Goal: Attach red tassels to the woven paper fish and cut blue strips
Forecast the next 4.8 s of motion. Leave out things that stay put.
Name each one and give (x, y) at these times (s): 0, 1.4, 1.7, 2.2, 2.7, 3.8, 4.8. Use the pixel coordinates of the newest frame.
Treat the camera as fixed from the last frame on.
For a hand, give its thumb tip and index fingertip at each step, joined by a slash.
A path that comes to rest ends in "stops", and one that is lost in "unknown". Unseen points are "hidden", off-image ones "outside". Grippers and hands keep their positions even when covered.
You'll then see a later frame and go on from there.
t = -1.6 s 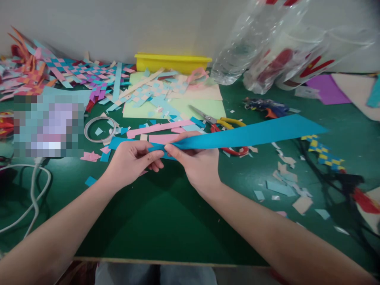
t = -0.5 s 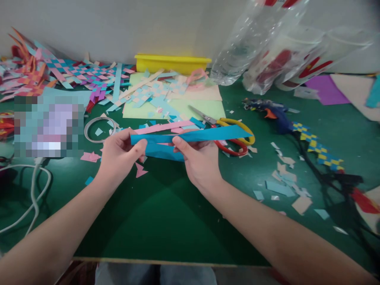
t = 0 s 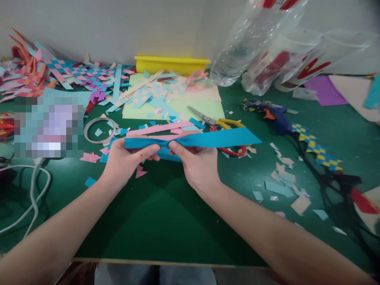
blue paper strip, folded lengthwise: (187, 141) (146, 137) (140, 143) (121, 131) (107, 140) (111, 137) (102, 131)
left hand: (158, 146)/(153, 148) (141, 133)/(138, 138) (161, 147)/(158, 144) (146, 133)/(145, 136) (158, 146)/(155, 143) (158, 145)/(153, 147) (161, 150)/(155, 154)
right hand: (170, 144)/(179, 138) (171, 142)/(173, 141) (164, 148)/(168, 148) (167, 145)/(169, 144) (164, 148)/(164, 146) (165, 147)/(163, 148) (163, 150)/(163, 157)

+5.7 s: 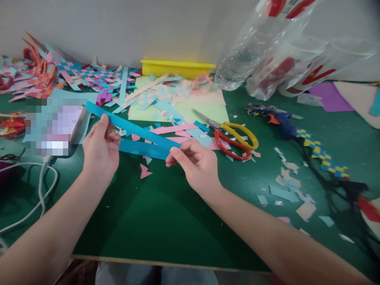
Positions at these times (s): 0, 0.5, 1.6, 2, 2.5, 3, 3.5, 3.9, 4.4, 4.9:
blue paper strip, folded lengthwise: (135, 130) (181, 132) (202, 148) (204, 150) stops
left hand: (107, 114)/(107, 123) (148, 132)/(145, 137) (169, 150)/(163, 154) (168, 149)/(162, 154) (164, 146)/(158, 152) (165, 147)/(158, 152) (166, 146)/(159, 153) (166, 147)/(160, 152) (161, 142)/(157, 151) (166, 148)/(161, 151)
right hand: (171, 149)/(173, 159) (175, 147)/(172, 142) (171, 147)/(172, 151) (171, 146)/(171, 152) (171, 147)/(172, 148) (172, 146)/(172, 152) (172, 145)/(171, 149) (172, 144)/(171, 148) (177, 140)/(176, 144) (173, 145)/(174, 149)

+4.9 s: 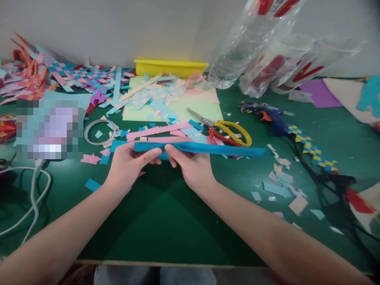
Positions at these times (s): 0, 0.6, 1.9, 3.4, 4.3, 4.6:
blue paper strip, folded lengthwise: (199, 148) (193, 148) (197, 146) (177, 147) (150, 145) (143, 141)
left hand: (159, 149)/(155, 152) (160, 149)/(156, 155) (153, 141)/(150, 150) (160, 148)/(157, 152) (158, 147)/(154, 150) (153, 143)/(149, 148)
right hand: (165, 145)/(166, 149) (163, 147)/(168, 157) (170, 141)/(170, 153) (167, 146)/(168, 153) (168, 146)/(166, 152) (174, 140)/(173, 144)

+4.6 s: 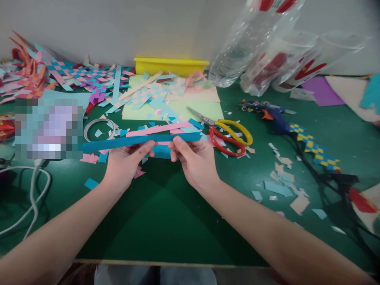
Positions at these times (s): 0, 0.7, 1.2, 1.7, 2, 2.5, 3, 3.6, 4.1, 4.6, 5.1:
blue paper strip, folded lengthwise: (142, 140) (120, 143) (120, 144) (129, 135) (138, 126) (149, 120) (134, 150) (131, 152) (123, 160) (128, 164) (125, 155)
blue paper strip: (151, 151) (151, 151) (151, 151) (151, 151) (151, 151) (151, 151) (151, 151) (151, 151) (150, 158) (150, 158) (144, 152)
scissors with red and yellow handles: (218, 127) (218, 127) (218, 127) (218, 127) (218, 127) (218, 127) (218, 127) (218, 127) (218, 129) (223, 124) (230, 125)
left hand: (152, 142)/(149, 148) (154, 142)/(151, 147) (156, 145)/(154, 146) (148, 137)/(147, 143) (130, 125)/(129, 132) (80, 111)/(79, 120) (156, 153)/(161, 142) (149, 150)/(152, 147) (152, 156)/(159, 153) (162, 161)/(166, 155) (158, 156)/(160, 151)
right hand: (174, 139)/(173, 142) (164, 145)/(164, 149) (165, 143)/(168, 152) (173, 137)/(176, 147) (177, 133)/(181, 147) (184, 128)/(189, 141) (173, 135)/(167, 134) (250, 127)/(244, 124) (220, 138)/(228, 133) (224, 136)/(232, 129) (219, 141)/(230, 127)

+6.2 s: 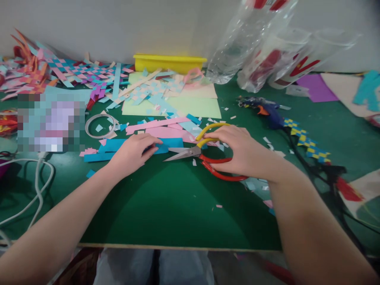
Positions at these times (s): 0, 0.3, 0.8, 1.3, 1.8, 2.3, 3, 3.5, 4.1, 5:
blue paper strip: (145, 145) (146, 145) (146, 145) (145, 146) (144, 145) (142, 144) (144, 137) stops
left hand: (157, 147)/(161, 145) (155, 147)/(164, 147) (150, 147)/(166, 151) (148, 147)/(166, 151) (158, 151)/(164, 146) (154, 149)/(160, 144) (151, 148)/(167, 147) (154, 150)/(170, 148) (147, 148)/(169, 149) (146, 148)/(169, 149)

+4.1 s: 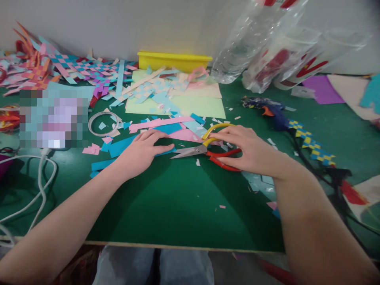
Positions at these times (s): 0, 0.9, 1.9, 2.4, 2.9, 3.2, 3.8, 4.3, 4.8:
blue paper strip, folded lengthwise: (133, 158) (133, 158) (135, 159) (137, 158) (149, 152) (152, 153) (149, 154) stops
scissors with red and yellow handles: (210, 149) (202, 151) (194, 154) (196, 154) (210, 149) (206, 152) (206, 150) (206, 150) (202, 151)
left hand: (150, 147)/(172, 148) (149, 147)/(172, 149) (149, 147)/(174, 147) (149, 147)/(175, 141) (158, 151)/(160, 145) (161, 150)/(165, 147) (153, 152)/(176, 148) stops
right hand: (216, 157)/(206, 140) (206, 160)/(199, 144) (198, 163)/(192, 145) (200, 164)/(193, 146) (214, 160)/(208, 143) (211, 162)/(205, 146) (211, 159)/(204, 143) (211, 159)/(203, 142) (208, 160)/(200, 145)

